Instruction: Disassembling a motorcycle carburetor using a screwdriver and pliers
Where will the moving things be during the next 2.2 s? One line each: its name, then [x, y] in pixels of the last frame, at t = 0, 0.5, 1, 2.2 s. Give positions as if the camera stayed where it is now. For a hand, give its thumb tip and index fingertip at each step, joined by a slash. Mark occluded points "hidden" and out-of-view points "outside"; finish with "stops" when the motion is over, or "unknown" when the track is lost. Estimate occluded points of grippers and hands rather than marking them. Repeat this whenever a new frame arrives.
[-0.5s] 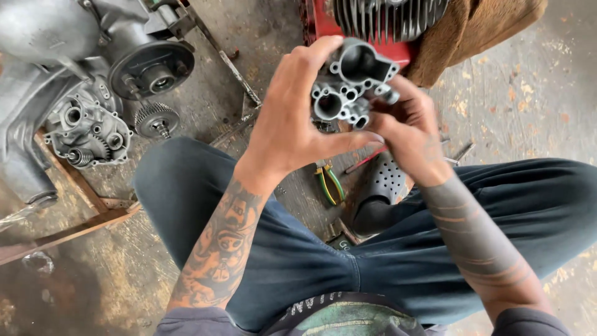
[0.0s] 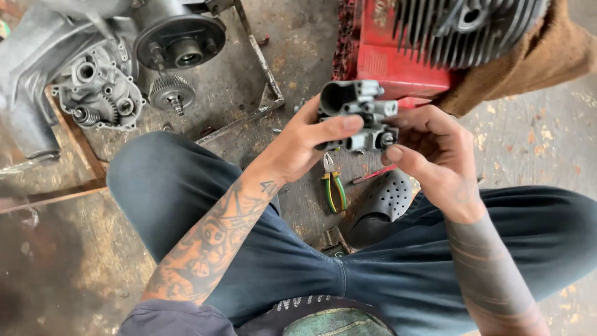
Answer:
grey metal carburetor body: [359, 116] [287, 96] [266, 102] [256, 80]
yellow-handled screwdriver: hidden [313, 161] [320, 156] [381, 144]
left hand: [352, 126]/[364, 97] [275, 104]/[282, 80] [264, 108]/[257, 81] [225, 77]/[236, 35]
right hand: [395, 154]/[394, 125] [320, 174]/[323, 152] [331, 172]/[330, 149] [383, 176]/[385, 154]

